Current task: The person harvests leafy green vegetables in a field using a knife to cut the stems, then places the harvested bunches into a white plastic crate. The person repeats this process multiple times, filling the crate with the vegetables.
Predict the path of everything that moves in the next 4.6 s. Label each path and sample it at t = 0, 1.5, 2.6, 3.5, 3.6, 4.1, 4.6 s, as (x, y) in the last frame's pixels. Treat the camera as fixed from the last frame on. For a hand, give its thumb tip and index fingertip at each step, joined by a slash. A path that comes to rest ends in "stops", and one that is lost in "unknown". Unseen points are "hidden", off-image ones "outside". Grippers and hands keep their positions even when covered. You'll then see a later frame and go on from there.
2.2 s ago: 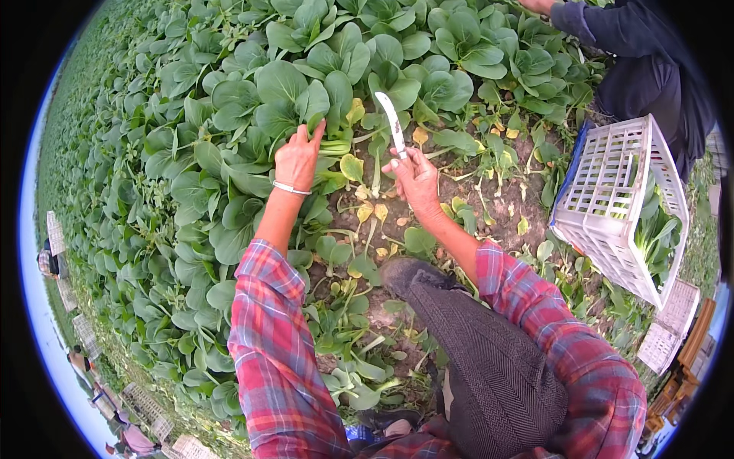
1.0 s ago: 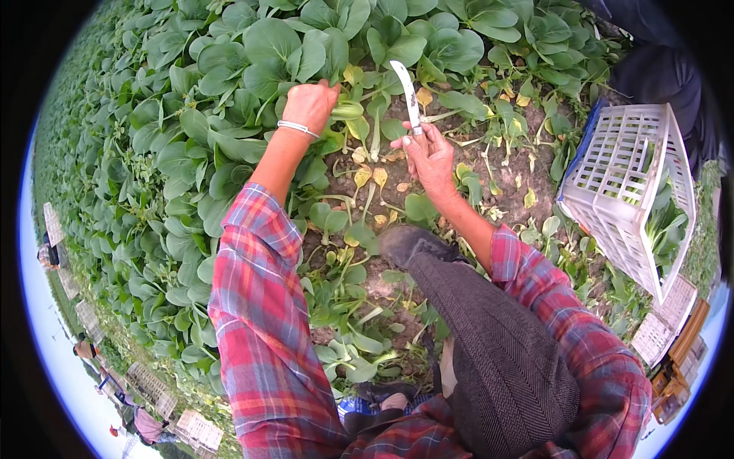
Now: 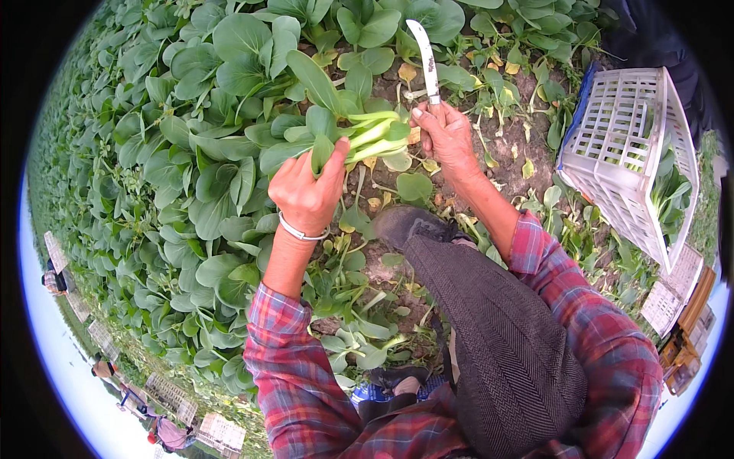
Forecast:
curved harvesting knife: (428, 64) (333, 143) (347, 145) (333, 136) (323, 136) (344, 100) (350, 126)
large bunch of bok choy: (344, 140) (346, 212) (293, 172) (286, 165) (287, 164) (304, 164) (297, 128)
left hand: (331, 161)/(346, 140) (357, 233)/(345, 209) (291, 175)/(293, 167) (281, 176)/(283, 170) (280, 174)/(286, 163) (301, 171)/(306, 159) (285, 120)/(294, 111)
right hand: (415, 111)/(414, 111) (361, 168)/(346, 171) (364, 166)/(375, 164) (346, 151)/(353, 144) (338, 155)/(345, 153) (354, 117)/(365, 120) (358, 138)/(371, 132)

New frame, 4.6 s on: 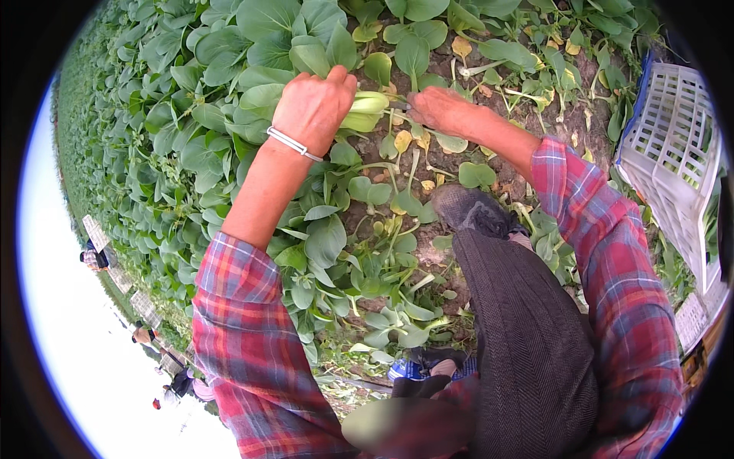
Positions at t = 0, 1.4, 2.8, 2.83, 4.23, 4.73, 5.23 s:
curved harvesting knife: (400, 102) hidden hidden hidden (344, 65) (363, 106) hidden
large bunch of bok choy: (342, 109) (309, 74) (306, 81) (304, 83) (292, 91) (277, 196) (390, 412)
left hand: (327, 101)/(336, 91) (302, 71)/(309, 61) (293, 83)/(299, 68) (293, 85)/(298, 69) (273, 92)/(282, 74) (277, 216)/(257, 202) (391, 390)/(364, 357)
right hand: (410, 115)/(422, 109) (372, 75)/(388, 86) (369, 77)/(378, 82) (365, 78)/(376, 83) (355, 79)/(371, 78) (397, 116)/(384, 65) outside

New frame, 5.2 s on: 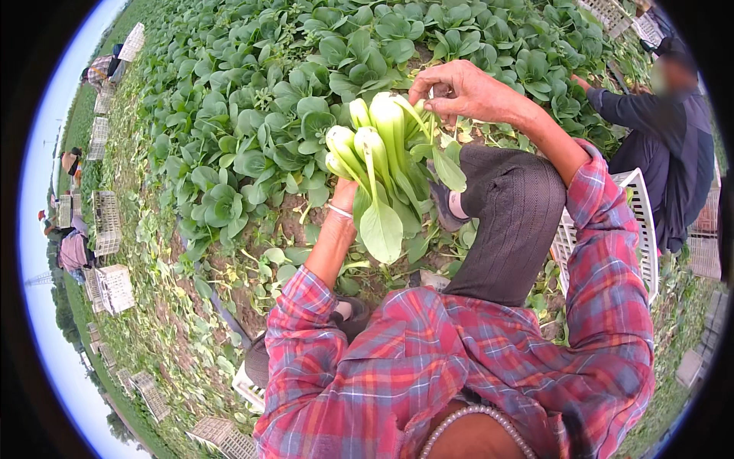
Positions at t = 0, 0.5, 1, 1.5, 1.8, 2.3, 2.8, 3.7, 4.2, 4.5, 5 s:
large bunch of bok choy: (378, 155) (320, 180) (340, 191) (347, 174) (328, 180) (325, 169) (313, 165) (337, 158) (334, 184) (335, 179) (330, 184)
left hand: (370, 169)/(367, 147) (309, 193)/(318, 176) (318, 205)/(327, 183) (334, 191)/(333, 170) (330, 185)/(320, 167) (323, 181)/(316, 173) (314, 179)/(302, 176) (303, 195)/(290, 167) (256, 192)/(282, 160) (279, 186)/(287, 162) (302, 181)/(295, 167)
right hand: (430, 102)/(418, 97) (394, 86)/(382, 82) (346, 144)/(335, 134) (343, 113)/(323, 112) (338, 143)/(328, 123) (336, 137)/(352, 131) (368, 159)/(349, 106) (351, 119)/(337, 96) (345, 158)/(315, 137) (345, 167)/(319, 142) (334, 191)/(311, 161)

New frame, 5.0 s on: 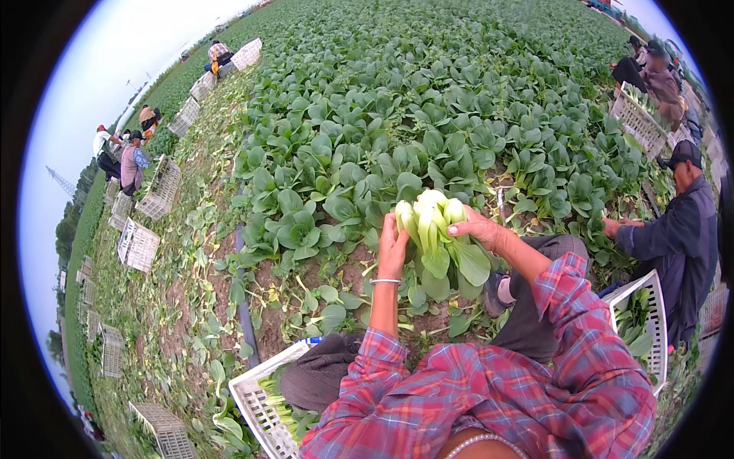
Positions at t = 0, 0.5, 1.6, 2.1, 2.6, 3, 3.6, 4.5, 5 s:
large bunch of bok choy: (436, 233) (439, 230) (427, 227) (422, 235) (447, 248) (423, 263) outside (302, 381) (285, 386)
left hand: (409, 226)/(407, 214) (406, 230)/(404, 220) (393, 228)/(403, 208) (439, 239)/(417, 212) (445, 241)/(440, 224) (427, 259)/(409, 232) outside (299, 382)/(289, 370) (285, 384)/(273, 373)
right hand: (450, 231)/(429, 210) (454, 222)/(435, 194) (431, 231)/(426, 188) (428, 226)/(423, 181) (426, 203)/(430, 204) (446, 165)/(430, 170) (438, 182)/(432, 182) (477, 187)/(472, 188) (465, 188)/(460, 190)

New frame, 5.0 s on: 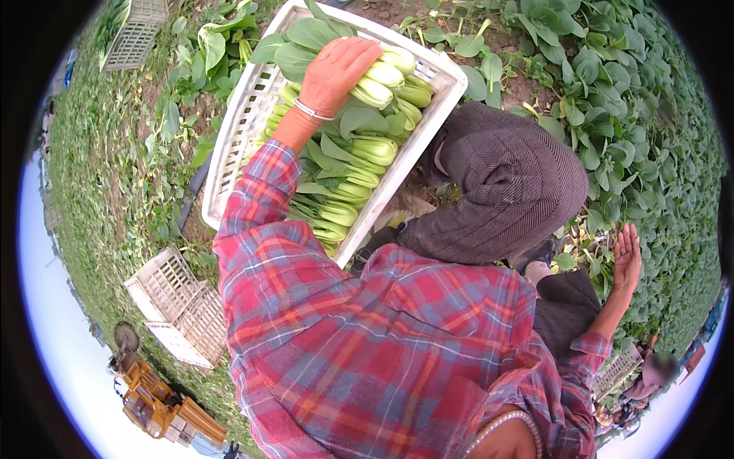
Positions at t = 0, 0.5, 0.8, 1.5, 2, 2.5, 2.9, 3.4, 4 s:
large bunch of bok choy: (353, 69) (383, 88) (384, 84) (384, 77) stops
loose pale stalk piece: hidden hidden hidden (321, 109) (321, 109) (296, 91) (149, 3) hidden hidden
left hand: (365, 72)/(380, 49) (387, 111)/(425, 77) (397, 107)/(421, 81) (375, 155)/(383, 141) (387, 143)/(402, 109) (300, 109)/(308, 95) (203, 19)/(172, 19) (410, 90)/(421, 81) (360, 4)/outside

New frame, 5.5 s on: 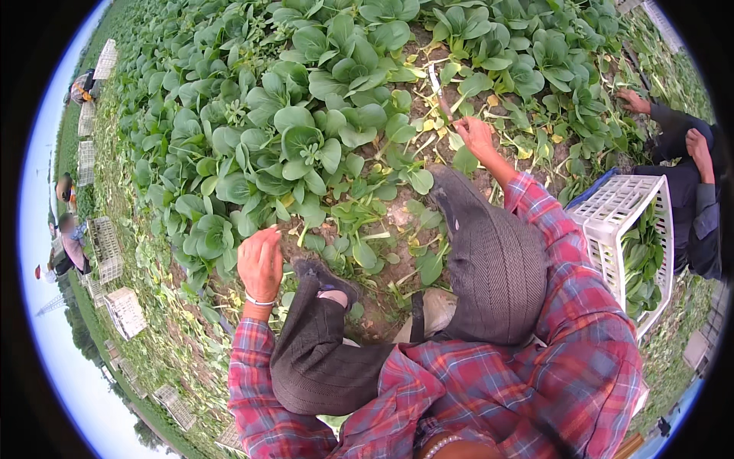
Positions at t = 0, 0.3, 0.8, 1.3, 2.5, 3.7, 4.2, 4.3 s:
curved harvesting knife: (438, 90) (439, 84) (428, 70) (398, 67) (415, 32) (477, 27) (475, 71) (467, 79)
small bunch of bok choy: hidden hidden (357, 41) (350, 51) (378, 26) (442, 65) (446, 132) (427, 143)
left hand: (277, 245)/(279, 235) (395, 124)/(403, 113) (367, 63)/(365, 59) (362, 70)/(363, 68) (377, 40)/(378, 39) (436, 84)/(436, 67) (441, 148)/(443, 127) (415, 145)/(421, 134)
right hand: (457, 128)/(460, 124) (446, 110)/(454, 103) (433, 96)/(435, 95) (404, 78)/(396, 65) (416, 53)/(418, 36) (451, 63)/(471, 43) (491, 94)/(471, 91) (476, 107)/(467, 102)

